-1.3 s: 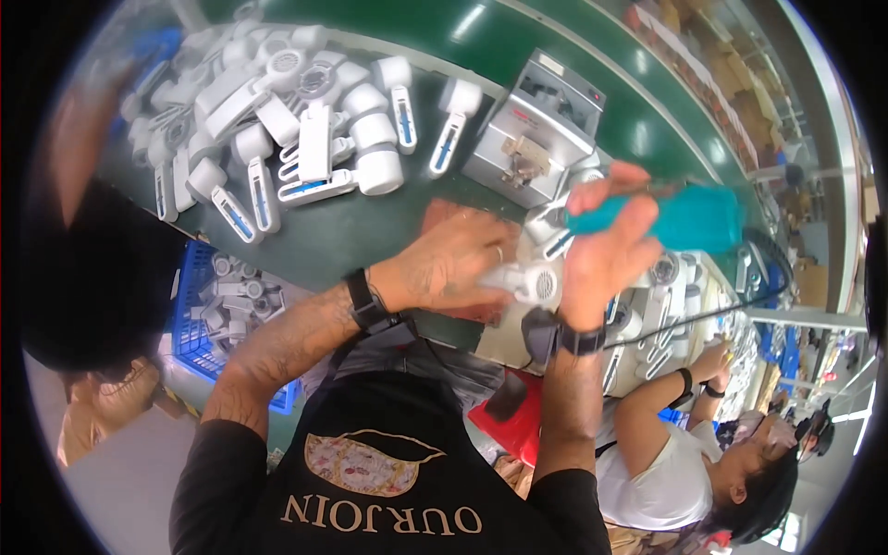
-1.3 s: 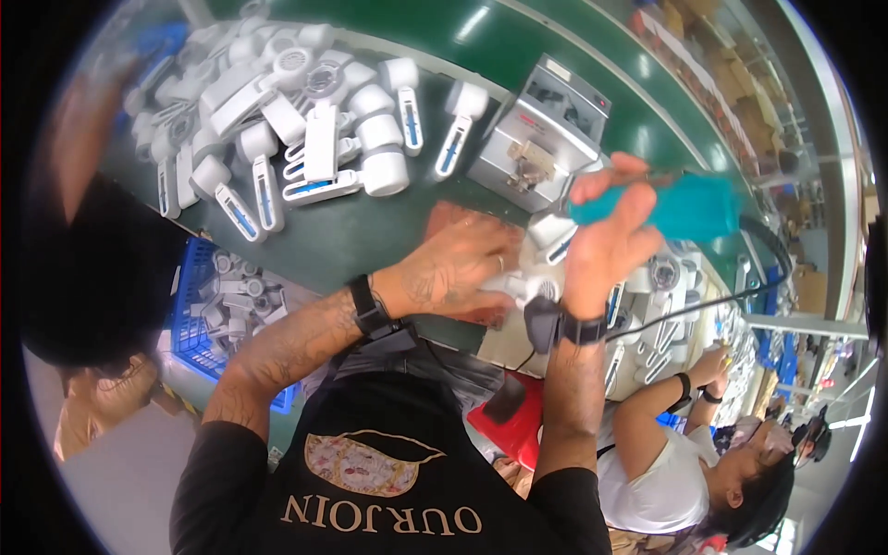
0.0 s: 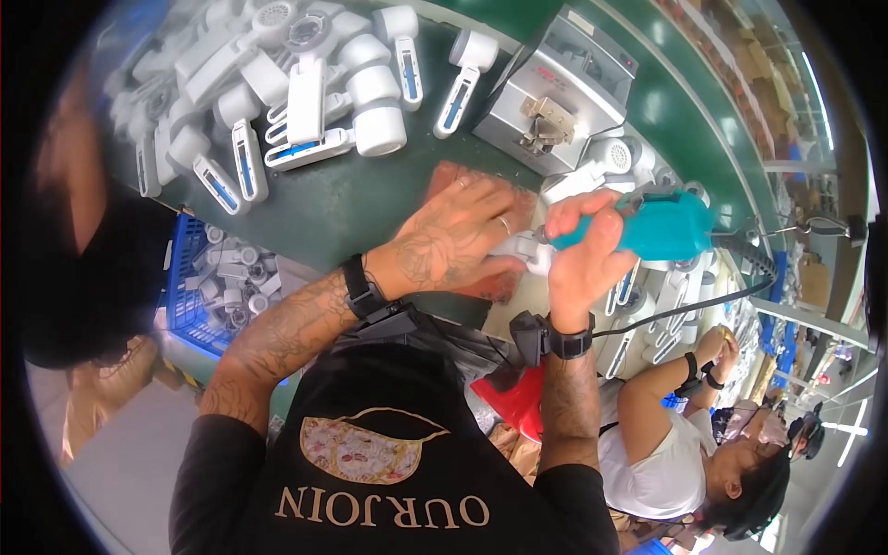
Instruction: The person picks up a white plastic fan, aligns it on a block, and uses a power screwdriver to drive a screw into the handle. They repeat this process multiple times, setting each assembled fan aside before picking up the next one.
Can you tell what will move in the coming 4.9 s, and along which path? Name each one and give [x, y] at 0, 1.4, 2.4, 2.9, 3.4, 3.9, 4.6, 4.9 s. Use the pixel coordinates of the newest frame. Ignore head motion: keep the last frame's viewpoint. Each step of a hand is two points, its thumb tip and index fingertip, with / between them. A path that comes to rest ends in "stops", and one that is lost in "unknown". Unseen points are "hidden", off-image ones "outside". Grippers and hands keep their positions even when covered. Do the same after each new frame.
teal power screwdriver: [641, 230] [641, 279] [612, 373] [620, 404] [617, 391] [631, 343] [652, 300] [652, 302]
white plastic handheld fan: [516, 250] [518, 249] [158, 39] hidden hidden hidden hidden hidden
white plastic handheld fan: [590, 219] [590, 219] [590, 219] [590, 219] [638, 234] [568, 281] [532, 281] [534, 283]
left hand: [515, 263]/[522, 225] [507, 255]/[525, 225] [164, 49]/[150, 48] [589, 216]/[610, 196] [589, 224]/[600, 194] [514, 269]/[534, 254] [515, 285]/[529, 253] [511, 284]/[510, 257]
right hand: [612, 211]/[585, 206] [619, 263]/[595, 233] [587, 387]/[571, 327] [590, 422]/[582, 354] [588, 405]/[578, 343] [607, 345]/[591, 297] [648, 308]/[609, 234] [635, 297]/[602, 232]

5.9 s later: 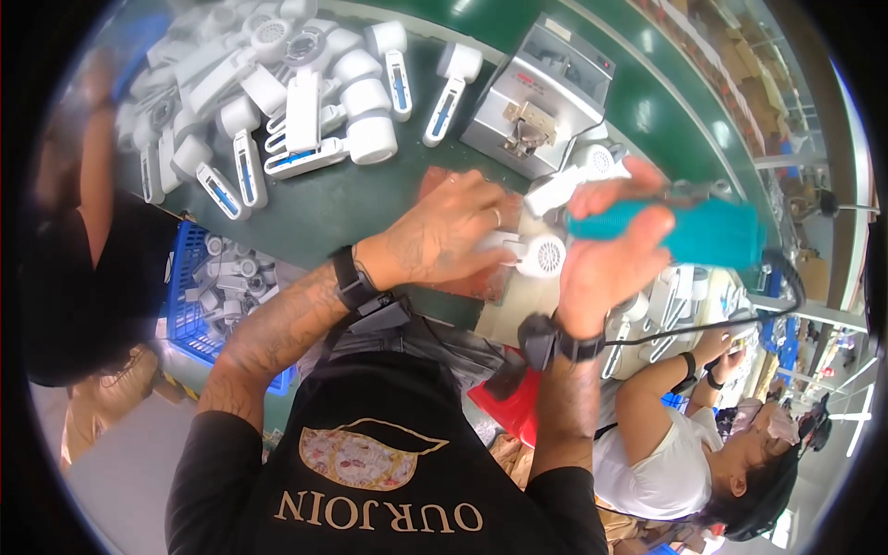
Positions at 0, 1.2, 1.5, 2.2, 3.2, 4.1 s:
teal power screwdriver: [673, 230] [640, 236] [629, 228] [640, 130] [619, 257] [621, 379]
white plastic handheld fan: [518, 251] [511, 251] [510, 249] [507, 245] [502, 247] [164, 51]
left hand: [502, 257]/[507, 221] [501, 259]/[510, 226] [503, 261]/[512, 228] [498, 258]/[509, 226] [493, 252]/[510, 226] [175, 56]/[161, 51]
right hand: [671, 217]/[619, 163] [616, 211]/[589, 192] [604, 208]/[581, 194] [609, 98]/[585, 97] [588, 239]/[567, 226] [591, 386]/[573, 332]

